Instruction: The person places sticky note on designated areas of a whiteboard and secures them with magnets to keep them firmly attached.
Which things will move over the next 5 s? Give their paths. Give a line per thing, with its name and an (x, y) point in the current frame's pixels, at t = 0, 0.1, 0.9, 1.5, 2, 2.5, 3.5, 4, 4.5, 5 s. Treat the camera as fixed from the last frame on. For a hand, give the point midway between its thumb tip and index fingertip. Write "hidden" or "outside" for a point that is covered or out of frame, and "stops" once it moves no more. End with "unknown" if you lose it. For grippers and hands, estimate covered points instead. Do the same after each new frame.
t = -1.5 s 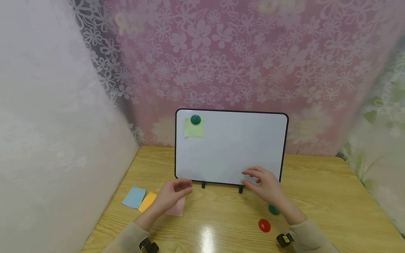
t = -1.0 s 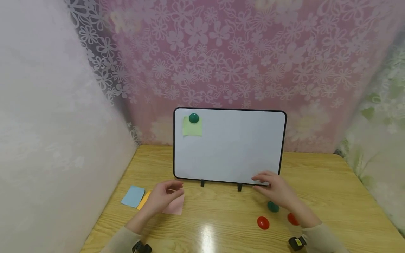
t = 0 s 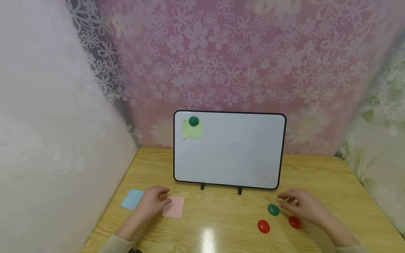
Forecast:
pink sticky note: (173, 207) (173, 207) (173, 207) (173, 207) (174, 207) (171, 208) (175, 204) (177, 202) (177, 199) (179, 198)
red round magnet: (295, 222) (295, 222) (295, 222) (295, 220) (295, 221) (295, 222) (295, 219) (294, 218) (293, 216) (293, 214)
right hand: (281, 201) (284, 203) (293, 216) (297, 219) (298, 222) (298, 223) (298, 220) (296, 219) (296, 217) (295, 214)

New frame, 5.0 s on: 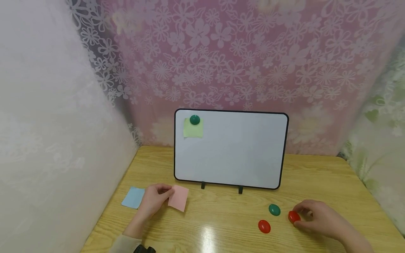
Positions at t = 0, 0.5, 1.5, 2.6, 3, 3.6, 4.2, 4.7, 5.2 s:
pink sticky note: (178, 198) (180, 197) (181, 195) (198, 184) (202, 183) (211, 180) (219, 179) (225, 177) (229, 176)
red round magnet: (294, 217) (289, 213) (285, 208) (272, 191) (265, 188) (253, 183) (243, 178) (240, 175) (239, 169)
left hand: (179, 189) (179, 188) (180, 187) (196, 178) (200, 177) (209, 176) (217, 173) (223, 173) (227, 170)
right hand: (296, 218) (291, 214) (286, 209) (274, 193) (268, 190) (257, 185) (246, 180) (243, 178) (243, 171)

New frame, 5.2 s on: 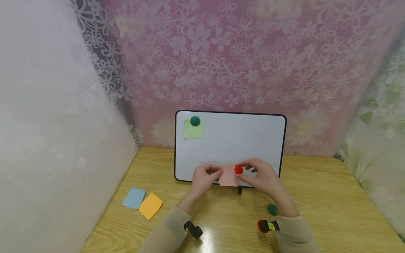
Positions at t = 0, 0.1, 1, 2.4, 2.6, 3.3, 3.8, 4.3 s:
pink sticky note: (229, 176) (229, 174) (226, 166) (226, 152) (226, 149) (226, 146) (226, 141) (225, 138)
red round magnet: (239, 169) (238, 167) (235, 160) (235, 147) (234, 144) (232, 138) (231, 134) (231, 130)
left hand: (227, 170) (227, 169) (224, 160) (225, 145) (225, 143) (226, 140) (226, 135) (224, 131)
right hand: (242, 171) (242, 169) (239, 161) (238, 148) (238, 145) (236, 139) (236, 134) (235, 132)

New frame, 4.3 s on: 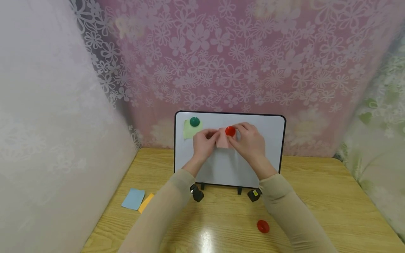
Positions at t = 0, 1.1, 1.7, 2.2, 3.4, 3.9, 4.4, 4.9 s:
left hand: (224, 131) (223, 128) (222, 127) (222, 127) (220, 137) (221, 150) (223, 168) (223, 179)
right hand: (235, 132) (232, 126) (231, 126) (231, 126) (234, 140) (236, 151) (235, 163) (232, 176)

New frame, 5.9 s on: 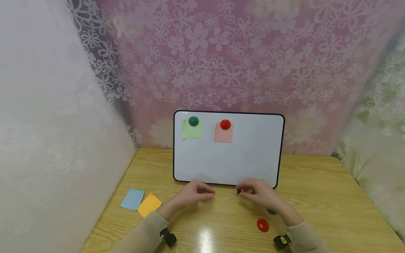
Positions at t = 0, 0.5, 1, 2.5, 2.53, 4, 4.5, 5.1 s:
orange sticky note: (150, 206) (150, 206) (150, 206) (150, 206) (150, 206) (155, 205) (158, 205) (161, 204)
left hand: (218, 193) (209, 193) (194, 193) (160, 194) stops
right hand: (241, 190) (252, 192) (264, 196) (278, 209) stops

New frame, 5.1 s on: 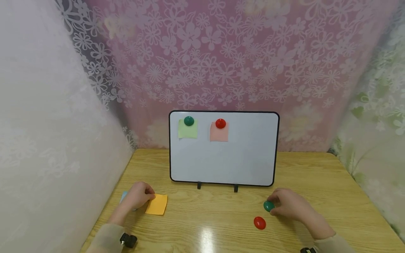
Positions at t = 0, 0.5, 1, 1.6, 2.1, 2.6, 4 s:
orange sticky note: (156, 204) (157, 204) (161, 203) (165, 202) (169, 201) (178, 198) (198, 186)
green round magnet: (269, 206) (269, 206) (269, 206) (266, 203) (270, 200) (271, 195) (255, 189)
left hand: (160, 195) (159, 194) (161, 192) (166, 192) (168, 190) (177, 189) (197, 177)
right hand: (272, 208) (272, 208) (271, 208) (269, 205) (273, 200) (274, 195) (257, 190)

